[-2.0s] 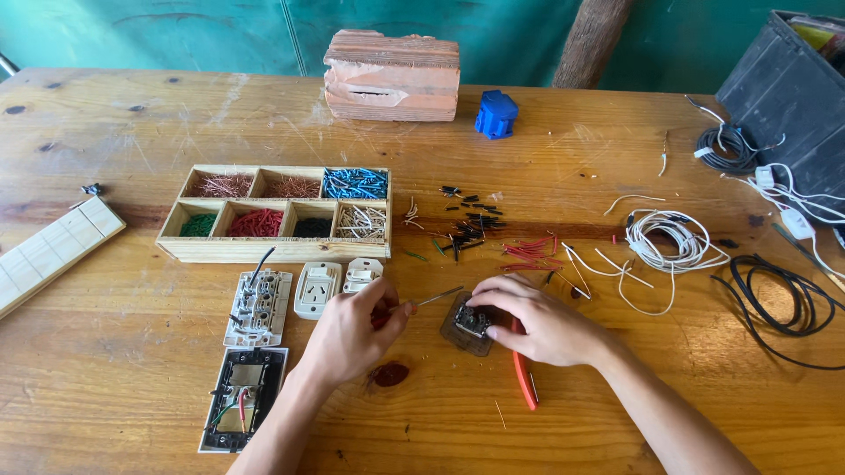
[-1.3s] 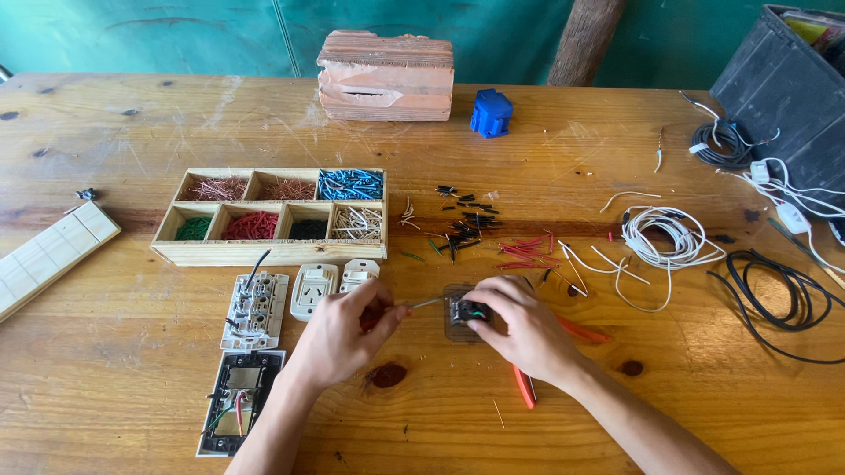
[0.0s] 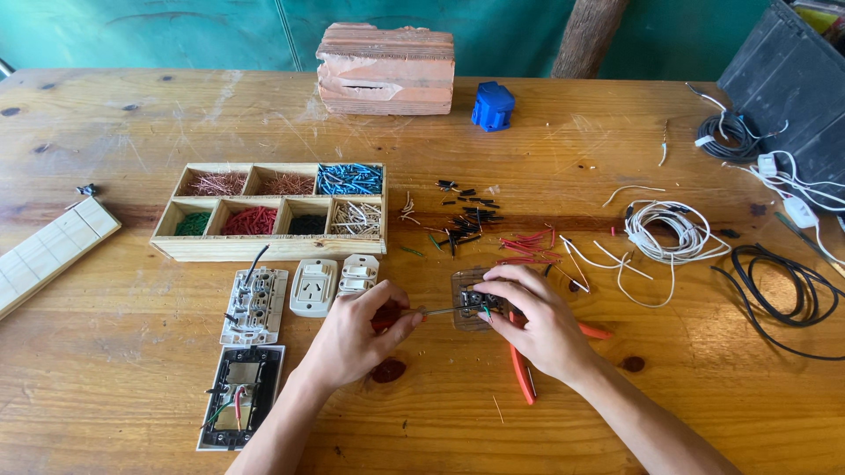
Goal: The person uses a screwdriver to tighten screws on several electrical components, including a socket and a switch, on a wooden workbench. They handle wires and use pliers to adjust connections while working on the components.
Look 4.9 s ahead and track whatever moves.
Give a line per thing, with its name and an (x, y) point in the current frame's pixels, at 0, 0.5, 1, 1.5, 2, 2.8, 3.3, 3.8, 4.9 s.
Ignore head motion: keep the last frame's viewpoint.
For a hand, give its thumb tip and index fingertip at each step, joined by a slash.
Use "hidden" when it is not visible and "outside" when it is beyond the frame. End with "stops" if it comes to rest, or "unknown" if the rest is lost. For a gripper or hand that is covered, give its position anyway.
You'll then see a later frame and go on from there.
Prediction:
left hand: (415, 320)/(407, 307) (411, 305)/(405, 320) (413, 301)/(403, 293) (415, 309)/(405, 292) (415, 308)/(397, 294) (409, 299)/(392, 299) (412, 302)/(400, 301) (403, 297)/(395, 309) (407, 303)/(398, 303)

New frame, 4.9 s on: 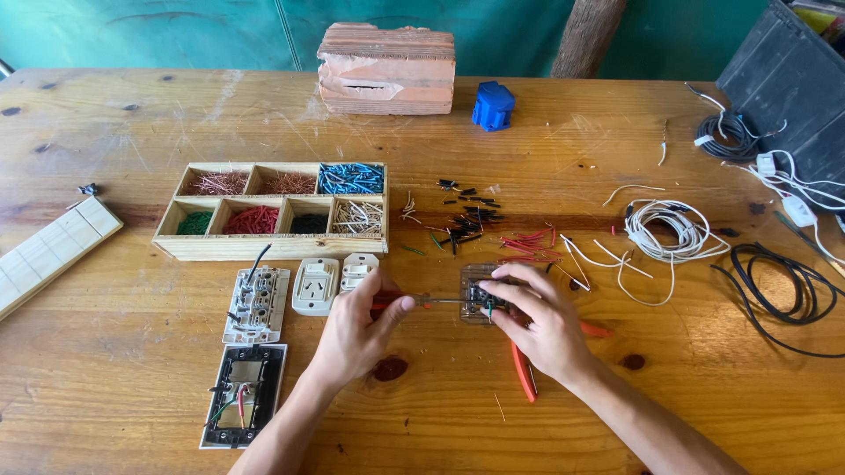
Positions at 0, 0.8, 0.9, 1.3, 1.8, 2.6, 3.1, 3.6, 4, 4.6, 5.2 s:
red-handled screwdriver: (419, 301) (419, 305) (418, 304) (420, 294) (420, 291) (418, 301) (418, 301) (396, 291) (407, 304) (417, 309) (418, 299)
socket with translucent plate: (482, 296) (483, 295) (482, 295) (486, 292) (485, 291) (483, 294) (483, 296) (471, 312) (467, 321) (466, 320) (473, 324)
left hand: (409, 301)/(399, 301) (409, 293)/(395, 310) (404, 290)/(389, 314) (408, 292)/(401, 294) (409, 287)/(404, 282) (408, 287)/(398, 314) (406, 287)/(406, 292) (382, 277)/(375, 301) (399, 293)/(392, 309) (412, 307)/(392, 313) (410, 299)/(393, 312)
right hand: (493, 309)/(483, 286) (491, 309)/(482, 286) (491, 307)/(483, 284) (493, 302)/(485, 280) (491, 302)/(483, 277) (488, 304)/(480, 280) (488, 307)/(481, 283) (475, 318)/(469, 296) (473, 328)/(468, 304) (482, 316)/(469, 310) (486, 304)/(482, 294)

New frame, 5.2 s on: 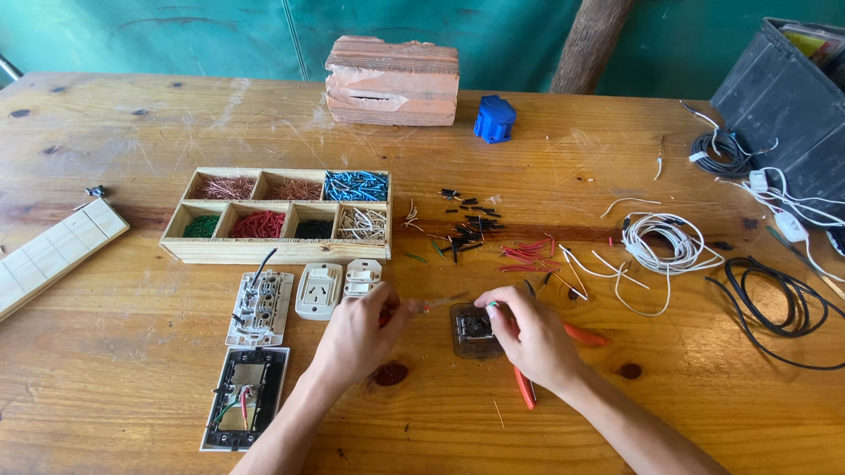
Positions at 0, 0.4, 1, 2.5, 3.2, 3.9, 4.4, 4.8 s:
red-handled screwdriver: (421, 305) (383, 257) (394, 268) (440, 308) (345, 349) (159, 355) (188, 353) (193, 353)
socket with translucent plate: (474, 329) (474, 329) (469, 331) (431, 340) (376, 367) (304, 373) (294, 366) (294, 366)
short green wire piece: (492, 307) (438, 279) (406, 261) stops
left hand: (413, 305)/(396, 317) (374, 275)/(372, 281) (387, 284)/(385, 284) (445, 366)/(436, 298) (357, 372)/(373, 343) (164, 375)/(201, 346) (189, 364)/(215, 361) (195, 363)/(221, 362)
right hand: (488, 311)/(484, 301) (452, 285)/(445, 278) (458, 325)/(460, 303) (450, 373)/(446, 305) (407, 403)/(428, 339) (322, 406)/(351, 342) (255, 444)/(257, 345) (254, 444)/(248, 363)

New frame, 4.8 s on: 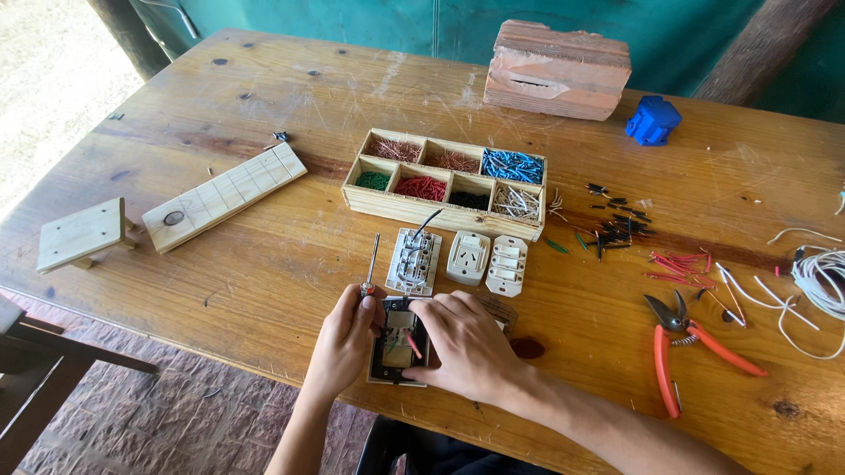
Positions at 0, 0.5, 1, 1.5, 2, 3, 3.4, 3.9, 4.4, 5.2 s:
red-handled screwdriver: (367, 289) (420, 283) (539, 265) (555, 281) (570, 298) (649, 263) (692, 291) (668, 322) stops
black-framed switch with white plate: (400, 342) (497, 336) (564, 337) (578, 333) (583, 334) (588, 335) (588, 335) (583, 331) (592, 317) (591, 315)
left hand: (370, 298)/(385, 302) (421, 295)/(436, 302) (546, 277)/(553, 293) (560, 292)/(563, 306) (570, 310)/(554, 322) (655, 276)/(674, 250) (545, 323)/(579, 299) (572, 343)/(587, 317) (578, 329)/(590, 307) (587, 328)/(587, 304)
right hand: (402, 380)/(413, 308) (500, 375)/(526, 305) (567, 368)/(592, 310) (580, 367)/(603, 306) (585, 367)/(610, 305) (642, 301)/(635, 280) (706, 312)/(695, 291) (694, 332)/(685, 317) (696, 332)/(684, 315) (690, 329)/(676, 315)

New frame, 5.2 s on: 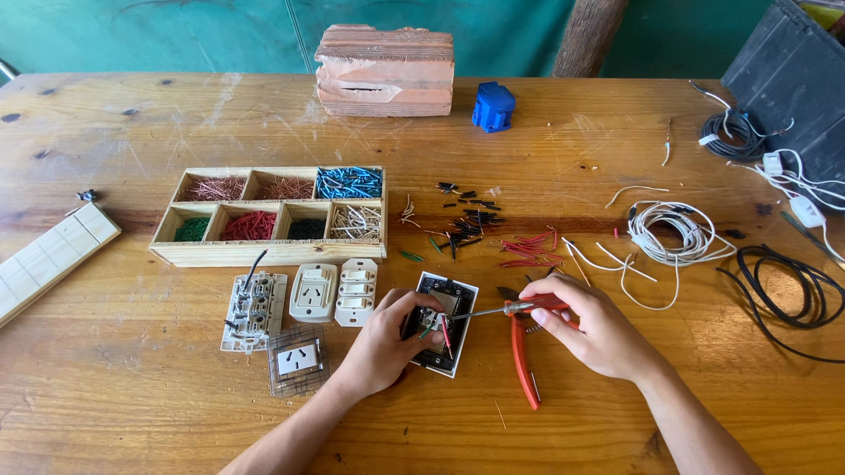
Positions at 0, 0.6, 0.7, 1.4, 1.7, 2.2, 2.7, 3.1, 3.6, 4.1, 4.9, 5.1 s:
red-handled screwdriver: (515, 307) (511, 312) (511, 312) (509, 314) (507, 316) (504, 316) (502, 318) (501, 320) stops
left hand: (444, 335)/(442, 310) (437, 328)/(441, 309) (438, 328)/(441, 309) (437, 326)/(437, 308) (438, 325)/(437, 308) (437, 328)/(436, 306) (435, 330)/(433, 307) (433, 331)/(431, 308) (435, 330)/(431, 314) (432, 324)/(421, 321) (430, 331)/(428, 321) (435, 332)/(433, 319)
right hand: (534, 314)/(521, 302) (533, 314)/(520, 307) (532, 314)/(520, 308) (521, 324)/(521, 313) (513, 329)/(506, 306) (505, 332)/(507, 305) (504, 325)/(495, 312) (505, 328)/(497, 316) (505, 336)/(509, 324) (503, 324)/(504, 316) (504, 339)/(506, 327) (503, 338)/(508, 322)

